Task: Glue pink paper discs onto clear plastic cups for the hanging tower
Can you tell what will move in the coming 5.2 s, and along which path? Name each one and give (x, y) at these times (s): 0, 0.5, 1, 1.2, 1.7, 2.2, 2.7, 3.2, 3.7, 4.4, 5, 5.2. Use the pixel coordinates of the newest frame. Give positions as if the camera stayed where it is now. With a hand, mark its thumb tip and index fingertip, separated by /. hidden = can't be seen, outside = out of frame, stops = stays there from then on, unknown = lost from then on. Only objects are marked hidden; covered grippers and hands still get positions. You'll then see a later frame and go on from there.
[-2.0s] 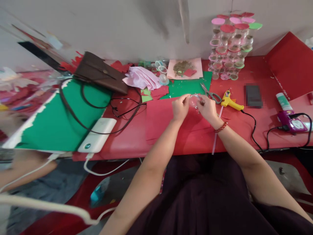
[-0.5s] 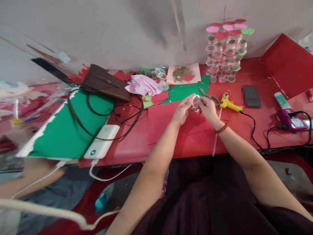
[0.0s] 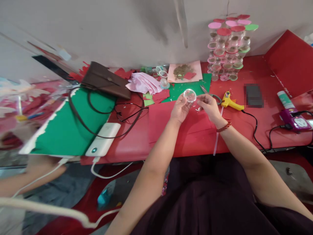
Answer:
left hand: (188, 95)/(188, 94) (186, 92)/(189, 99) (187, 91)/(190, 100) (186, 91)/(191, 99) (194, 99)/(191, 90) (195, 99)/(192, 96) (195, 98)/(189, 97) (196, 98)/(189, 97) (193, 98)/(191, 94) (194, 98)/(191, 95) (192, 97)/(190, 90) (193, 98)/(191, 91)
right hand: (197, 101)/(197, 97) (195, 104)/(191, 106) (196, 103)/(193, 105) (199, 101)/(197, 104) (194, 104)/(191, 106) (199, 103)/(196, 104) (197, 102)/(195, 106) (198, 102)/(195, 105) (195, 101)/(192, 101) (197, 103)/(194, 106) stops

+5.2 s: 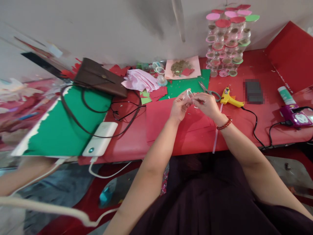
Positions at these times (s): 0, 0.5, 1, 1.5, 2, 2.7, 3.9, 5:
left hand: (191, 95)/(189, 88) (191, 95)/(190, 89) (188, 96)/(187, 87) (186, 94)/(182, 82) (186, 93)/(184, 84) (193, 95)/(188, 93) (189, 93)/(188, 93) (191, 94)/(190, 99)
right hand: (193, 100)/(191, 104) (193, 100)/(191, 103) (202, 92)/(201, 94) (198, 95)/(195, 97) (193, 100)/(190, 99) (196, 101)/(195, 105) (193, 101)/(190, 103) (190, 100)/(189, 102)

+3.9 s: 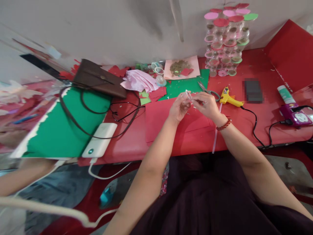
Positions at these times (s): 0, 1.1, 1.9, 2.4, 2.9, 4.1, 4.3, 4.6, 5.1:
left hand: (188, 93)/(187, 93) (190, 94)/(189, 99) (183, 93)/(193, 91) (180, 91)/(189, 92) (188, 96)/(190, 92) (195, 97)/(187, 91) (195, 97)/(188, 90) (195, 97)/(188, 91) (193, 99)/(190, 89)
right hand: (192, 100)/(189, 103) (189, 100)/(188, 102) (202, 95)/(202, 99) (200, 97)/(196, 97) (196, 96)/(192, 96) (195, 99)/(192, 102) stops

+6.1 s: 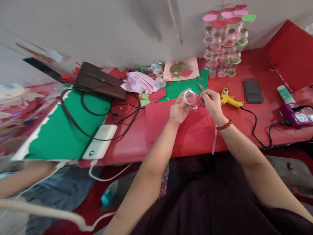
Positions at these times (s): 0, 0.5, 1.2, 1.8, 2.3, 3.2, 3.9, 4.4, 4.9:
left hand: (186, 98)/(186, 86) (189, 97)/(190, 91) (189, 99)/(190, 93) (190, 99)/(191, 95) (197, 104)/(196, 96) (198, 104)/(197, 96) (199, 104)/(197, 97) (197, 103)/(195, 94) (196, 106)/(193, 95)
right hand: (201, 95)/(200, 99) (189, 101)/(189, 106) (198, 91)/(198, 98) (195, 98)/(194, 99) (197, 101)/(196, 103) (198, 102)/(197, 104) (199, 103)/(199, 106) (197, 96)/(196, 99) unknown

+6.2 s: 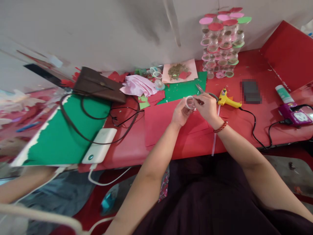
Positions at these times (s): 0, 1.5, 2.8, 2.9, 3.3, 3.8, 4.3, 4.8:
small clear plastic cup: (190, 103) (193, 105) (186, 101) stops
left hand: (185, 95)/(191, 99) (194, 99)/(192, 105) (178, 91)/(186, 96) (177, 90)/(186, 96) (179, 90)/(187, 96) (185, 95)/(185, 95) (189, 98)/(185, 95) (188, 99)/(184, 94)
right hand: (194, 99)/(190, 100) (194, 102)/(193, 103) (194, 95)/(194, 98) (192, 100)/(190, 98) (188, 104)/(184, 105) (188, 103)/(185, 104) (190, 105)/(188, 108) (191, 104)/(188, 107)

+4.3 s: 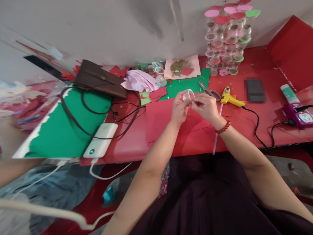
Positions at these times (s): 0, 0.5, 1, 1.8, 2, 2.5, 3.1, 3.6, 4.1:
left hand: (192, 95)/(188, 92) (190, 96)/(186, 91) (191, 96)/(186, 92) (182, 90)/(183, 90) (182, 90)/(181, 89) (189, 94)/(184, 89) (189, 94)/(186, 90) (184, 91)/(184, 90) (181, 89)/(185, 88)
right hand: (192, 102)/(190, 105) (193, 101)/(190, 105) (193, 101)/(191, 104) (198, 88)/(197, 95) (198, 87)/(198, 96) (190, 100)/(187, 101) (193, 102)/(189, 103) (199, 90)/(197, 94) (200, 95)/(198, 99)

